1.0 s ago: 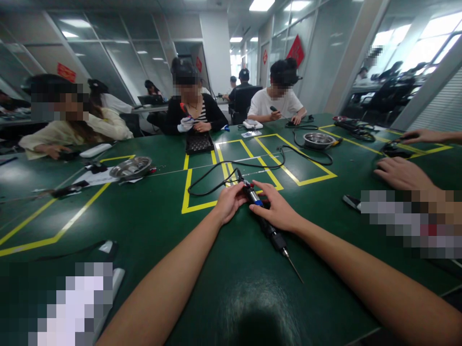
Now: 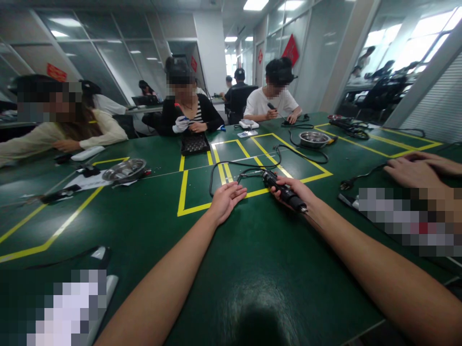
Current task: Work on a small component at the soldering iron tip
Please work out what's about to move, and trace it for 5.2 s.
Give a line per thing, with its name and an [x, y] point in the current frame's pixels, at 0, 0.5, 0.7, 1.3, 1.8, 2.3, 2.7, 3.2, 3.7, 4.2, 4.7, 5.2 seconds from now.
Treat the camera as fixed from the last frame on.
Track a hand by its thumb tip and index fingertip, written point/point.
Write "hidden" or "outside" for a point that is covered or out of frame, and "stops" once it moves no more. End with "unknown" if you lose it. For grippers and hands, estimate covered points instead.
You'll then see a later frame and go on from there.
black corded electric screwdriver: [284, 193] [278, 202] [274, 209] [269, 218] [269, 217] [268, 218] [269, 216] [268, 219] [268, 217] [263, 217] stops
left hand: [239, 186]/[238, 184] [235, 186]/[232, 183] [231, 184]/[229, 180] [245, 187]/[244, 178] [243, 187]/[241, 185] [240, 184]/[240, 185] [239, 182]/[239, 185] [239, 182]/[237, 180] [240, 182]/[234, 180] stops
right hand: [277, 184]/[277, 175] [267, 193]/[265, 175] [262, 204]/[254, 181] [257, 212]/[246, 189] [257, 213]/[248, 189] [257, 213]/[247, 189] [257, 213]/[246, 189] [256, 214]/[246, 190] [256, 214]/[244, 190] [260, 190]/[260, 193] [258, 194]/[251, 190] [256, 195]/[247, 188]

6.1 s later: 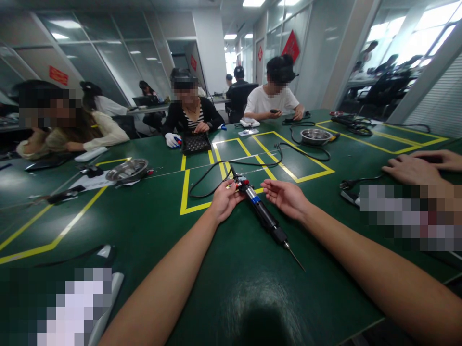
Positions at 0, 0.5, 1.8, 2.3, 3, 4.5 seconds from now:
black corded electric screwdriver: [263, 212] [263, 212] [268, 210] [285, 191] [272, 205] [270, 214]
left hand: [238, 184]/[235, 181] [239, 183]/[236, 181] [241, 183]/[238, 181] [244, 187]/[240, 183] [228, 187]/[228, 186] [241, 184]/[243, 184]
right hand: [269, 182]/[265, 181] [266, 179]/[266, 188] [257, 201]/[253, 180] [278, 180]/[280, 172] [260, 197]/[258, 177] [259, 208]/[249, 188]

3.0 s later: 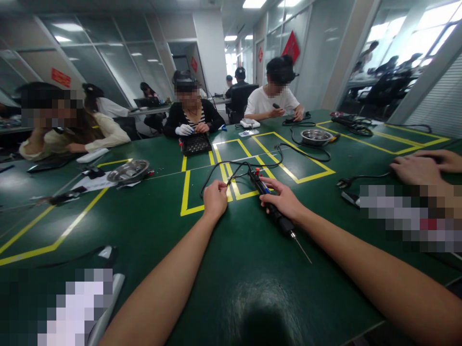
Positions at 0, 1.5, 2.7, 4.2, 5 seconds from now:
black corded electric screwdriver: [273, 207] [271, 215] [270, 217] [270, 217] [270, 210]
left hand: [229, 188]/[229, 187] [242, 185]/[244, 185] [242, 185]/[241, 184] [242, 181]/[247, 182] [247, 183]/[248, 185]
right hand: [261, 198]/[259, 178] [260, 209]/[250, 189] [259, 210]/[249, 189] [259, 209]/[248, 186] [259, 200]/[255, 179]

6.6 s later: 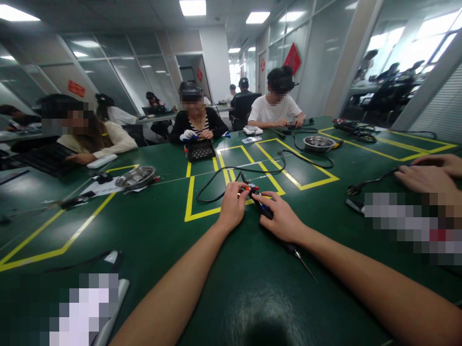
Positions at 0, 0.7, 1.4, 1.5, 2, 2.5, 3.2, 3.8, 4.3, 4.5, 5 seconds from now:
black corded electric screwdriver: [275, 222] [275, 222] [274, 223] [274, 222] [291, 196] [275, 216] [273, 221] stops
left hand: [247, 190]/[248, 187] [247, 190]/[246, 190] [247, 188]/[250, 189] [248, 188]/[250, 190] [252, 196]/[249, 191] [234, 189]/[235, 186] [249, 190]/[245, 189] [246, 188]/[243, 188] [248, 188]/[250, 189] stops
right hand: [264, 216]/[253, 195] [263, 216]/[252, 194] [262, 218]/[250, 195] [262, 217]/[251, 194] [284, 185]/[284, 177] [264, 211]/[257, 189] [263, 215]/[253, 195] stops

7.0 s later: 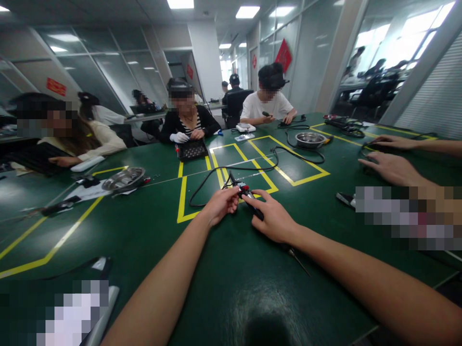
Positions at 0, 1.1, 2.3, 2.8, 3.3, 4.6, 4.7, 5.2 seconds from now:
black corded electric screwdriver: [266, 224] [281, 195] [263, 222] [262, 221] [261, 223] [263, 220] [264, 219] [285, 193]
left hand: [240, 187]/[239, 197] [237, 195]/[238, 192] [239, 186]/[241, 182] [240, 189]/[237, 186] [236, 187]/[235, 189] [239, 186]/[242, 191] stops
right hand: [255, 217]/[243, 196] [273, 185]/[273, 174] [252, 218]/[241, 194] [253, 218]/[242, 193] [252, 219]/[241, 194] [252, 218]/[242, 194] [253, 215]/[244, 191] [276, 184]/[277, 174]

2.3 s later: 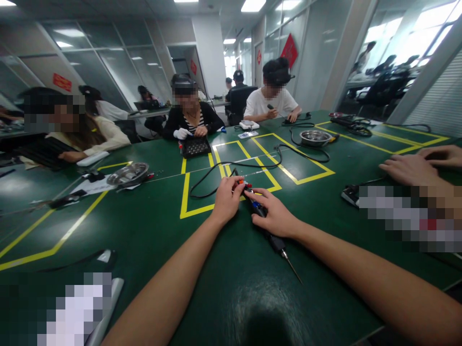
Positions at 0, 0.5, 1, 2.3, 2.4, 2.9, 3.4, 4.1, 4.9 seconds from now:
black corded electric screwdriver: [266, 220] [264, 219] [264, 221] [266, 219] [267, 217] [288, 191] [277, 200] [270, 217] [268, 220]
left hand: [243, 184]/[245, 180] [243, 187]/[240, 184] [239, 184]/[238, 187] [242, 184]/[246, 189] [244, 185]/[246, 186] [245, 193]/[243, 188] [224, 189]/[225, 187] [244, 184]/[245, 178] [239, 179]/[244, 182]
right hand: [255, 217]/[244, 192] [255, 216]/[245, 191] [255, 217]/[244, 192] [255, 216]/[246, 191] [256, 213]/[247, 189] [280, 182]/[281, 172] [268, 193]/[266, 176] [260, 213]/[248, 188] [258, 215]/[246, 189]

